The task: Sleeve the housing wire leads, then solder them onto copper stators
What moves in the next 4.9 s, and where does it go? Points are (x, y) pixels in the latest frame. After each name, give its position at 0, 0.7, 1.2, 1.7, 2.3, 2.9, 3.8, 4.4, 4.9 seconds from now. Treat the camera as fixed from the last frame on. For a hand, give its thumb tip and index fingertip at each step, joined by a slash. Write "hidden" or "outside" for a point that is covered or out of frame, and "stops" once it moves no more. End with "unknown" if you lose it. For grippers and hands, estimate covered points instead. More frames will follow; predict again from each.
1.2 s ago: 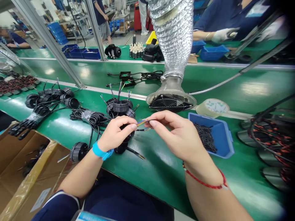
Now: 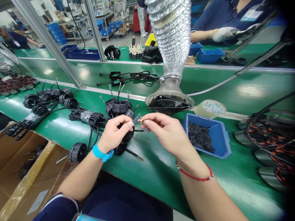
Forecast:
black round housing with wire leads: (128, 134) (127, 135) (125, 132) (125, 132) (127, 133) (127, 132) (127, 128) (130, 112) (130, 112)
left hand: (132, 122)/(132, 128) (135, 125)/(134, 131) (136, 127)/(134, 133) (137, 128)/(135, 134) (138, 129)/(136, 134) (138, 128)/(137, 133) (127, 120)/(130, 120) (83, 119)/(86, 114) (73, 163)/(74, 150)
right hand: (144, 121)/(140, 121) (147, 119)/(143, 118) (147, 121)/(148, 123) (150, 121)/(145, 123) (151, 122)/(147, 128) (148, 124)/(143, 128) (170, 117)/(168, 108) (196, 142)/(193, 138) (185, 133)/(185, 134)

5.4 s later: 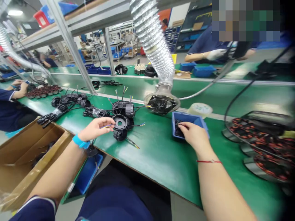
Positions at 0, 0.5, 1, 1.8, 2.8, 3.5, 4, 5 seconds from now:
black round housing with wire leads: (120, 123) (127, 118) (128, 122) stops
left hand: (112, 130)/(114, 124) (136, 107)/(136, 110) (136, 110)/(138, 114) (137, 111)/(137, 115) (137, 110)/(137, 115) (138, 110)/(137, 115) (138, 111)/(137, 115) (136, 113)/(137, 112)
right hand: (179, 125)/(177, 126) (180, 119)/(180, 121) (138, 103)/(140, 105) (141, 103)/(142, 104) (144, 102)/(143, 103) (143, 103)/(142, 105) (141, 107)/(141, 108) (147, 121)/(146, 121)

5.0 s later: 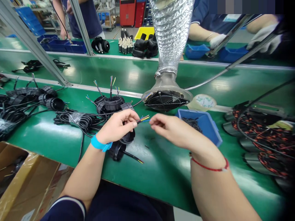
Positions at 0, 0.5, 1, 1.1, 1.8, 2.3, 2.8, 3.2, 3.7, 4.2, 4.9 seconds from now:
black round housing with wire leads: (128, 135) (127, 136) (127, 135) (127, 135) (127, 135) (130, 117) stops
black round housing with wire leads: hidden hidden hidden hidden hidden (74, 196) (81, 179) (78, 187) (123, 164) (124, 144) (124, 149)
left hand: (137, 124)/(138, 122) (137, 122)/(136, 125) (137, 122)/(136, 126) (137, 122)/(136, 127) (131, 129)/(137, 123) (85, 159)/(91, 159) (75, 186)/(90, 183) (69, 185)/(80, 184) (126, 152)/(131, 151) (139, 130)/(138, 131) (143, 125)/(143, 127)
right hand: (151, 129)/(148, 128) (149, 127)/(146, 123) (152, 111)/(153, 111) (149, 113)/(150, 113) (147, 124)/(148, 122) (147, 145)/(147, 147) (181, 119)/(175, 115) (184, 122)/(178, 120) (182, 121)/(176, 120) (178, 122)/(174, 122) (184, 116)/(186, 118)

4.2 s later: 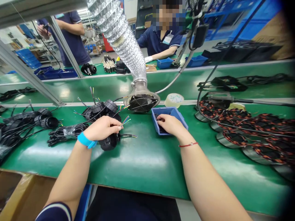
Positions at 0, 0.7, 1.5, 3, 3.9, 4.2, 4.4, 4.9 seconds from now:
black round housing with wire leads: (107, 142) (107, 144) (108, 150) (109, 150) (110, 153) stops
left hand: (121, 129)/(122, 131) (122, 124)/(123, 126) (129, 135)/(128, 139) (128, 133)/(127, 138) (131, 137)/(128, 144) (130, 137)/(127, 143) (130, 137)/(127, 143) (131, 138)/(126, 145)
right hand: (158, 121)/(156, 121) (157, 113)/(161, 115) (134, 125)/(133, 124) (133, 124)/(134, 120) (135, 128)/(133, 122) (134, 129)/(132, 123) (134, 130)/(132, 125) (132, 132)/(128, 131)

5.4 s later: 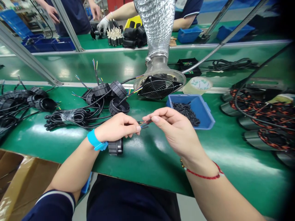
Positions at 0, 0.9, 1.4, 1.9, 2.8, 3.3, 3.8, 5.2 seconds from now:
bundle of black cables with housings: (68, 117) (68, 117) (68, 117) (68, 117) (68, 119) (68, 120) (62, 132) (62, 171)
left hand: (141, 129)/(138, 136) (134, 132)/(138, 127) (135, 134)/(140, 123) (137, 140)/(143, 124) unknown
right hand: (151, 115)/(151, 118) (144, 129)/(145, 132) (142, 130)/(141, 128) (217, 104)/(224, 100) unknown

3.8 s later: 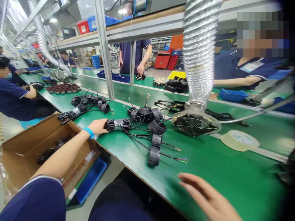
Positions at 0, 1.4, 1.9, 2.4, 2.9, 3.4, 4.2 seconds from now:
bundle of black cables with housings: (112, 125) (110, 147) (112, 149) (127, 152) (127, 152) (127, 152) (131, 149)
clear plastic wrap strip: hidden hidden hidden (113, 156) (181, 176) outside (167, 204)
left hand: (107, 131)/(107, 123) (108, 140)/(107, 143) (102, 161)/(105, 160) (115, 191)/(120, 182) (126, 176)/(132, 178) (128, 176)/(126, 178) (143, 176)/(141, 187)
right hand: (185, 185)/(179, 177) (120, 149)/(118, 143) (123, 163)/(120, 166) (93, 168)/(93, 167) (218, 175)/(219, 181) outside outside/(167, 216)

